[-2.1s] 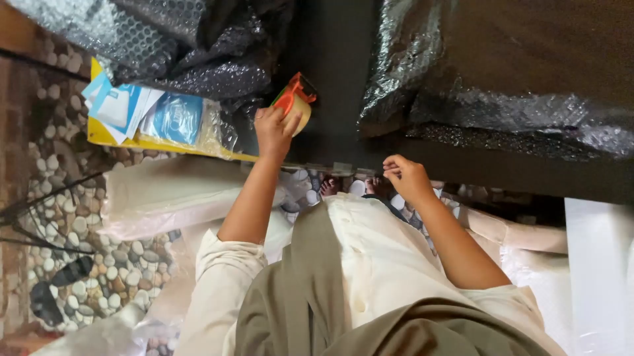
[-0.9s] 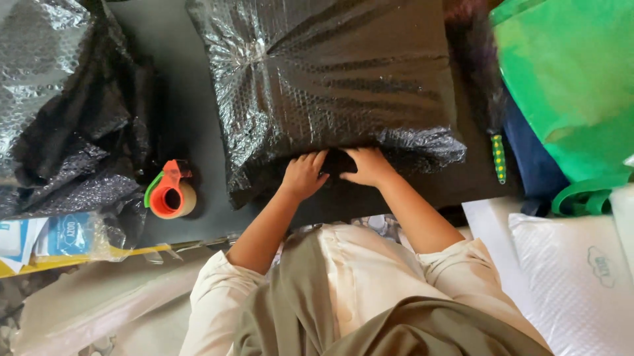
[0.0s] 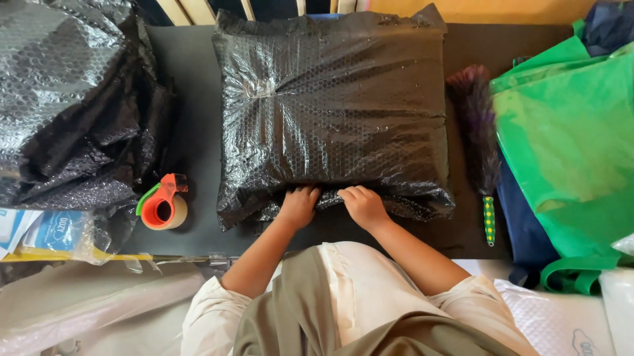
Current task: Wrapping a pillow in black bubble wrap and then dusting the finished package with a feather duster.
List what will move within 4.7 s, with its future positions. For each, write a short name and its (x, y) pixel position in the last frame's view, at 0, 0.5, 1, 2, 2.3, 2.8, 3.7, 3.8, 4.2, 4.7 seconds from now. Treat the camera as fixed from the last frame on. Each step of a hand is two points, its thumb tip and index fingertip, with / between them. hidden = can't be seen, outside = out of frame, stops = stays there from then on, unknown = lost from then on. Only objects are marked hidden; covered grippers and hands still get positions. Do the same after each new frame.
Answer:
pillow wrapped in black bubble wrap: (334, 114) (334, 112) (335, 111) (336, 115) (333, 115) (322, 127) (319, 122) (322, 123) (329, 122) (338, 123)
strip of clear tape: hidden hidden hidden hidden hidden (132, 264) (128, 269) (123, 268) (105, 292) (304, 223)
left hand: (316, 211)/(318, 191) (312, 204)/(314, 193) (308, 189)/(312, 184) (323, 175)/(322, 171) (287, 185)/(287, 177) (151, 288)/(147, 286) (134, 275)/(136, 272) (127, 280)/(131, 274) (105, 292)/(107, 289) (304, 224)/(299, 213)
right hand: (345, 194)/(340, 193) (340, 182)/(339, 183) (348, 180)/(340, 177) (344, 192)/(329, 179) (338, 195)/(325, 174) (340, 194)/(326, 172) (335, 197)/(325, 176) (337, 196)/(326, 175) (343, 199)/(327, 177) (362, 193)/(349, 162)

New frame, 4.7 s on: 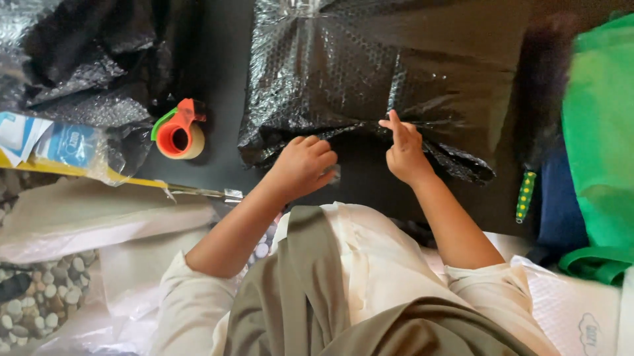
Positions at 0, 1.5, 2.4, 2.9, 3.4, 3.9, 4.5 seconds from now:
pillow wrapped in black bubble wrap: (384, 64) (389, 48) (385, 47) (380, 47) stops
strip of clear tape: (335, 174) (381, 119) (371, 115) stops
left hand: (332, 174)/(330, 162) (363, 134)/(381, 110) (255, 145)/(232, 129) (266, 143)/(258, 138) (274, 137)/(278, 131) (264, 146)/(261, 143) (272, 148)/(269, 144)
right hand: (397, 150)/(393, 112) (373, 131)/(379, 119) (302, 157)/(290, 144) (287, 150)/(282, 144) (272, 153)/(274, 158) (279, 163)/(277, 135) (264, 171)/(275, 134)

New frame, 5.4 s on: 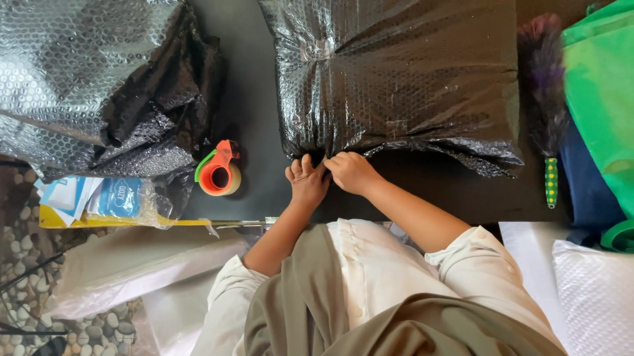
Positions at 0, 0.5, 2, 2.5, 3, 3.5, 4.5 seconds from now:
left hand: (328, 178)/(326, 160) (314, 181)/(300, 178) (310, 170)/(310, 159) (304, 157)/(304, 153) (307, 149)/(301, 142) (306, 138)/(300, 142) (295, 171)/(281, 145)
right hand: (334, 170)/(327, 164) (330, 192)/(319, 163) (318, 154)/(317, 156) (315, 152)/(318, 151) (312, 145)/(323, 137) (318, 160)/(308, 151) (315, 155)/(306, 143)

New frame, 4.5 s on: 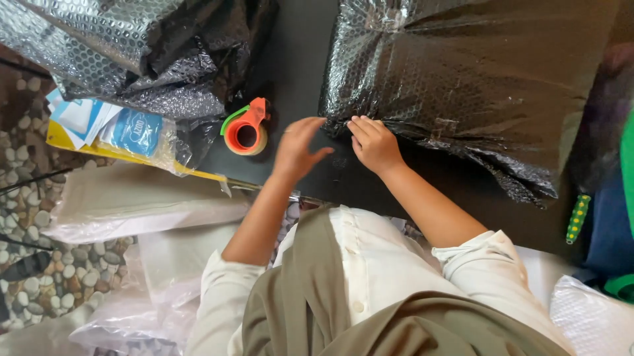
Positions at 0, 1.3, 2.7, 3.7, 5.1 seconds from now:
pillow wrapped in black bubble wrap: (461, 64) (466, 61) (430, 69) (442, 77) (470, 59)
strip of clear tape: (225, 187) (225, 187) (225, 187) (221, 188) (343, 119)
left hand: (331, 149)/(325, 119) (349, 117)/(345, 113) (204, 192)/(194, 192) (219, 191)/(218, 192) (343, 109)/(340, 104)
right hand: (353, 137)/(347, 123) (362, 121)/(365, 114) (347, 152)/(341, 117) (353, 154)/(353, 108) (371, 147)/(361, 104)

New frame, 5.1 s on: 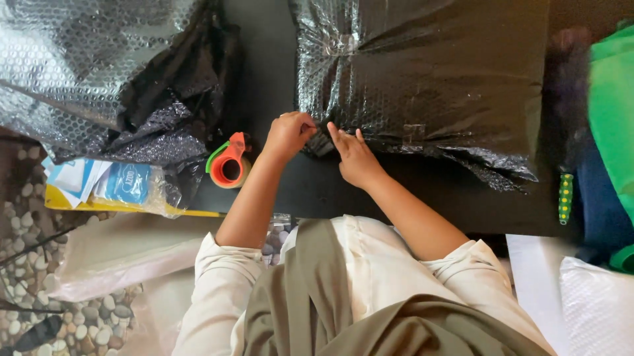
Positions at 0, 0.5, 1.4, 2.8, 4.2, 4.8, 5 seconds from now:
pillow wrapped in black bubble wrap: (420, 67) (421, 66) (425, 61) (386, 80) (385, 72) (400, 70) (398, 69)
left hand: (315, 131)/(311, 127) (311, 130)/(297, 106) (326, 154)/(301, 117) (453, 184)/(467, 179) (462, 190)/(463, 193) (466, 191)/(469, 184) (452, 199)/(465, 180)
right hand: (348, 161)/(330, 124) (348, 164)/(322, 140) (495, 145)/(522, 118) (489, 182)/(492, 169) (441, 190)/(451, 172) (456, 191)/(457, 189) (461, 199)/(462, 193)

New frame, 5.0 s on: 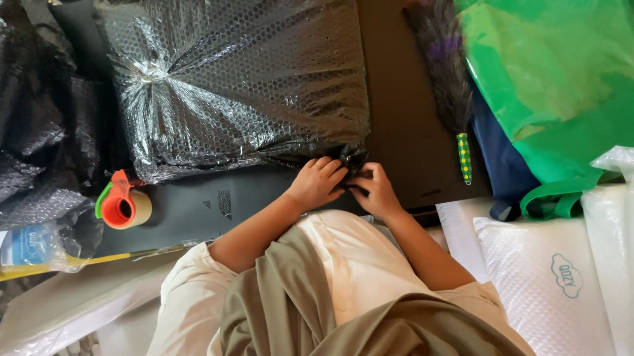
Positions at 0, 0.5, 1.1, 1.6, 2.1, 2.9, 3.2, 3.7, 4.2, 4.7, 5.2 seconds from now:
pillow wrapped in black bubble wrap: (243, 74) (243, 77) (245, 78) (243, 78) (242, 77) (241, 77) (242, 77) (241, 76) (255, 89) (266, 81) (273, 83)
left hand: (342, 191)/(346, 169) (334, 172)/(348, 161) (335, 178)/(337, 177) (348, 170)/(351, 167) (345, 162)/(341, 163) (347, 147)/(348, 145) (346, 144)/(344, 142) (343, 147)/(346, 139) (101, 258)/(96, 256) (154, 265)/(130, 262) (152, 267)/(147, 264)
right hand: (352, 188)/(350, 182) (382, 175)/(389, 174) (348, 168)/(342, 164) (346, 176)/(342, 156) (357, 165)/(352, 159) (359, 147)/(361, 142) (357, 144)/(368, 136) (354, 137)/(372, 132) (361, 136)/(377, 129) (366, 132)/(381, 127) (368, 134)/(382, 128)

